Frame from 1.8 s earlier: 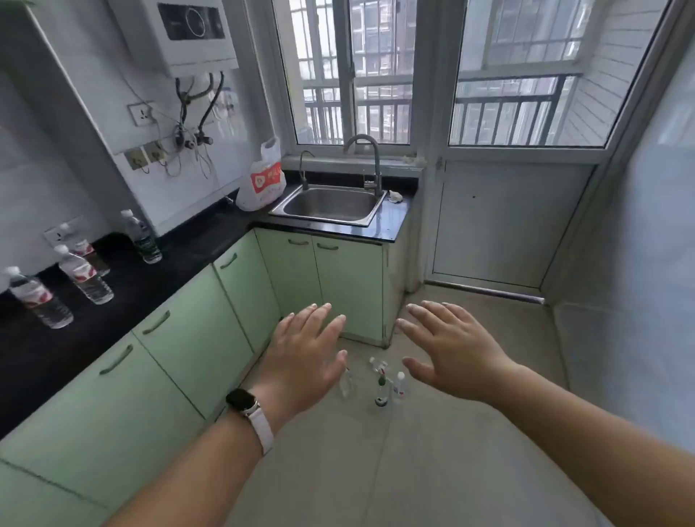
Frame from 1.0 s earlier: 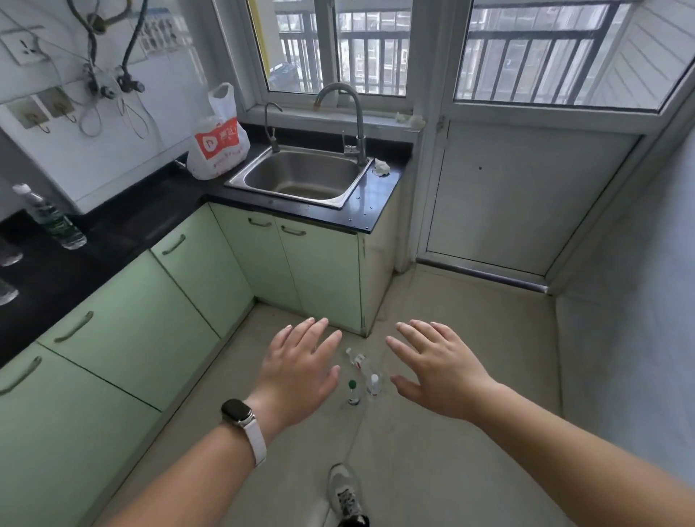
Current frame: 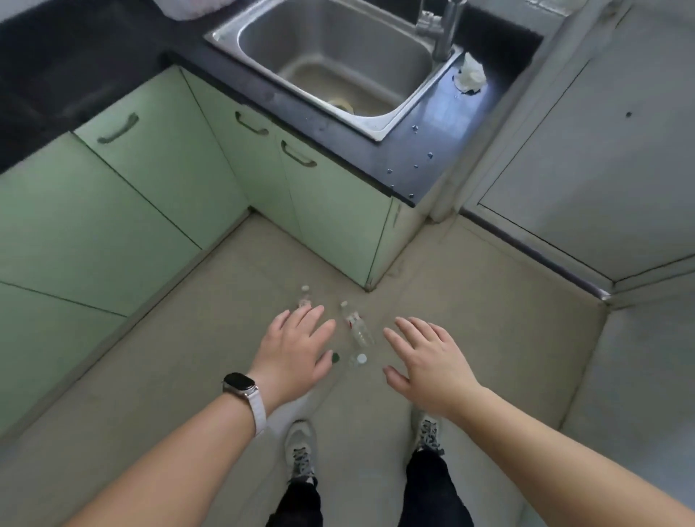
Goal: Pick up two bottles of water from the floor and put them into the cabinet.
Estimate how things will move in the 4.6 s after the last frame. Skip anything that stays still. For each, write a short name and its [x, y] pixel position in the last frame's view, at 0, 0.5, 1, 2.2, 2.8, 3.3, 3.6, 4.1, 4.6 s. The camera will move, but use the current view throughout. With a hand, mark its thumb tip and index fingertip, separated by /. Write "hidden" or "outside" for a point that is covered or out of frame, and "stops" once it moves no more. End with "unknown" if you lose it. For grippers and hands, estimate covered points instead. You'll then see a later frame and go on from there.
green-capped water bottle: [336, 359] [336, 359] [336, 359] [333, 359] [307, 358] [252, 353] [189, 385] outside outside
white-capped water bottle with red label: [359, 361] [359, 361] [359, 361] [357, 359] [343, 343] [306, 318] [275, 324] [79, 487] outside
left hand: [324, 355]/[323, 336] [343, 350]/[333, 339] [334, 372]/[317, 353] [342, 365]/[329, 350] [318, 367]/[304, 348] [272, 366]/[250, 339] [230, 386]/[188, 362] outside outside
right hand: [387, 368]/[391, 340] [392, 348]/[393, 325] [365, 367]/[373, 342] [357, 368]/[361, 354] [341, 356]/[345, 334] [304, 336]/[307, 302] [275, 344]/[269, 299] [72, 520]/[60, 446] outside

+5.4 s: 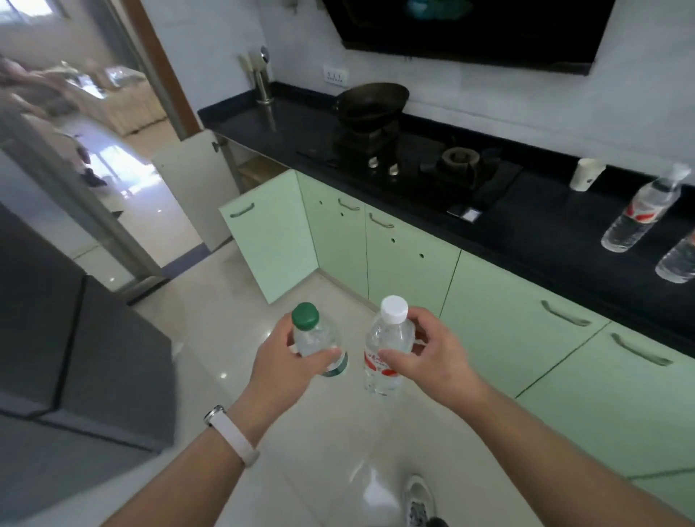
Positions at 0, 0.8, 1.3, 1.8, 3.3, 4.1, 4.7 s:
green-capped water bottle: [319, 340] [209, 245] [127, 206] [131, 176] [141, 124] [193, 122] [216, 144]
white-capped water bottle with red label: [388, 347] [271, 243] [183, 201] [172, 173] [164, 125] [204, 119] [218, 138]
left hand: [340, 350]/[319, 318] [228, 254]/[212, 241] [150, 214]/[138, 205] [149, 186]/[137, 182] [153, 133]/[154, 129] [198, 135]/[204, 128] [219, 156]/[226, 151]
right hand: [379, 356]/[391, 318] [268, 253]/[272, 229] [186, 207]/[192, 190] [170, 180]/[177, 167] [163, 129]/[178, 125] [204, 126]/[217, 121] [220, 146]/[230, 142]

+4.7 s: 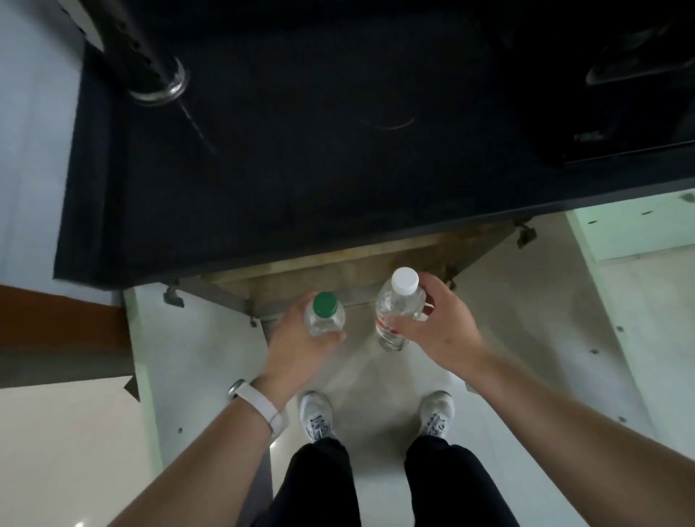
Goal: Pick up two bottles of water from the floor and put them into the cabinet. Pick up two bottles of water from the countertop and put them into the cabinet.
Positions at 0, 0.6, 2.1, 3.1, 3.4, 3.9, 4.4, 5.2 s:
green-capped water bottle: [325, 316] [341, 300] [328, 231] [313, 197] [309, 194] [314, 204] [314, 204] hidden
white-capped water bottle with red label: [397, 310] [387, 297] [372, 227] [362, 184] [358, 184] [360, 196] [360, 196] hidden
left hand: [345, 332]/[325, 300] [352, 302]/[339, 283] [340, 222]/[323, 203] [325, 211]/[310, 194] [321, 211]/[305, 191] [324, 238]/[308, 213] [362, 281]/[357, 261] [484, 309]/[459, 271]
right hand: [385, 317]/[406, 281] [381, 297]/[391, 272] [362, 219]/[377, 199] [351, 201]/[368, 179] [349, 204]/[364, 181] [361, 221]/[373, 194] [393, 273]/[397, 251] [583, 333]/[564, 290]

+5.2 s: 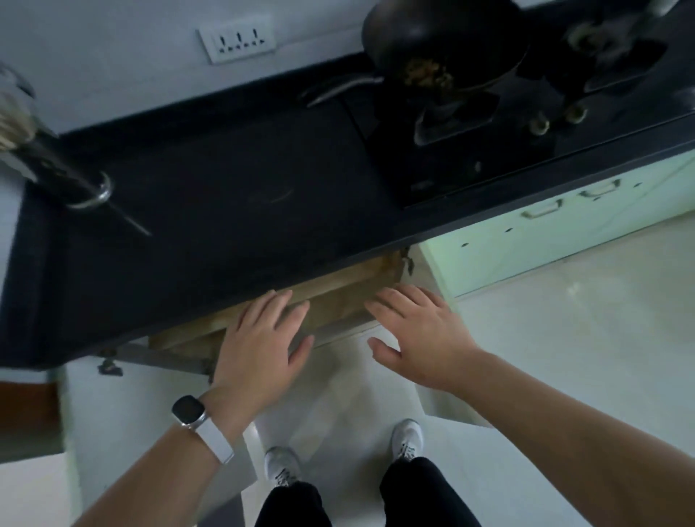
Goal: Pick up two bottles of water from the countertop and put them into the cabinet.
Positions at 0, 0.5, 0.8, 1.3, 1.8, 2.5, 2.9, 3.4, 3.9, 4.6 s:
left hand: [306, 335]/[299, 308] [406, 275]/[402, 235] [470, 255]/[471, 215] [666, 295]/[678, 248] outside outside outside outside outside outside
right hand: [374, 341]/[375, 310] [492, 308]/[485, 267] [563, 290]/[565, 249] outside outside outside outside outside outside outside

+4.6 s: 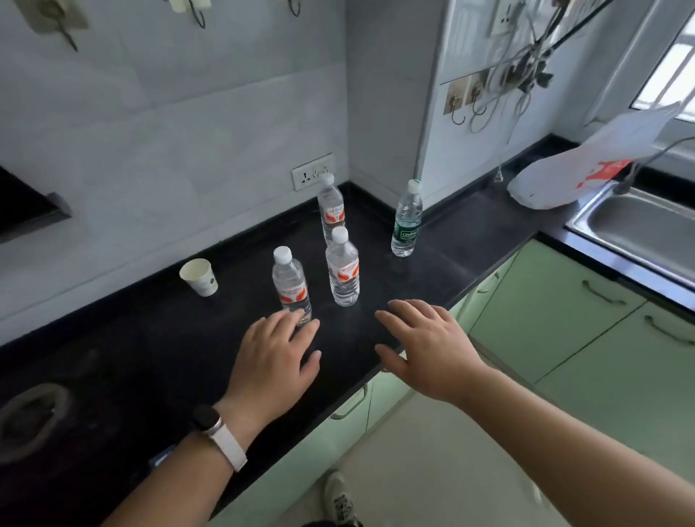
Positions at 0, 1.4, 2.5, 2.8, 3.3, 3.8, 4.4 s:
white-capped water bottle with red label: [291, 286] [289, 286] [269, 354] [248, 508] outside hidden hidden
white-capped water bottle with red label: [343, 268] [342, 262] [308, 303] [293, 401] outside outside hidden
left hand: [313, 353]/[307, 327] [311, 293]/[282, 278] [299, 346]/[256, 350] [284, 486]/[235, 504] outside unknown
right hand: [381, 347]/[384, 320] [339, 276]/[340, 245] [315, 319]/[297, 285] [307, 431]/[276, 386] outside unknown

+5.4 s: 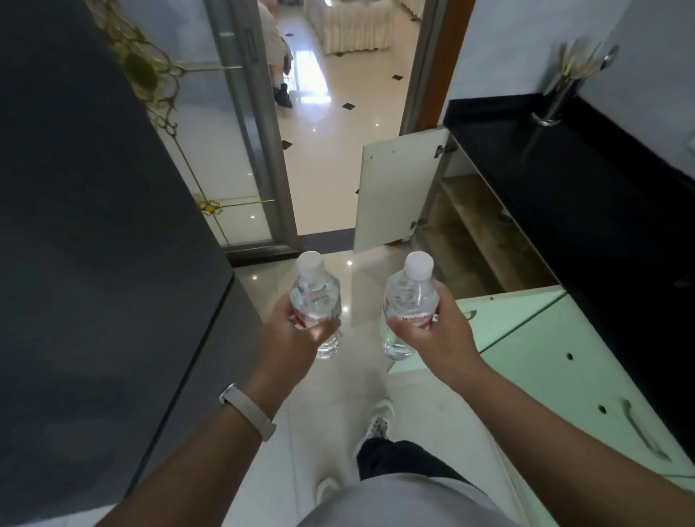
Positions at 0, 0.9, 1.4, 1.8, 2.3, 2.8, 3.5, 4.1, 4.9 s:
white-capped water bottle with red label: [316, 304] [398, 154] [445, 147] [454, 143] [460, 184] [461, 230] [491, 211] [486, 194] [483, 191]
white-capped water bottle with red label: [409, 305] [452, 170] [489, 171] [489, 154] [482, 196] [476, 246] [508, 233] [504, 220] [501, 213]
left hand: [337, 323]/[318, 295] [407, 172]/[403, 146] [445, 159]/[448, 146] [451, 152]/[460, 140] [454, 195]/[461, 183] [456, 239]/[463, 230] [493, 217]/[499, 207] [489, 201]/[492, 191] [480, 201]/[483, 189]
right hand: [386, 319]/[410, 290] [439, 174]/[453, 163] [472, 172]/[496, 165] [473, 155]/[498, 149] [469, 194]/[493, 191] [464, 243]/[484, 245] [500, 227]/[522, 230] [496, 213]/[516, 215] [492, 212]/[509, 212]

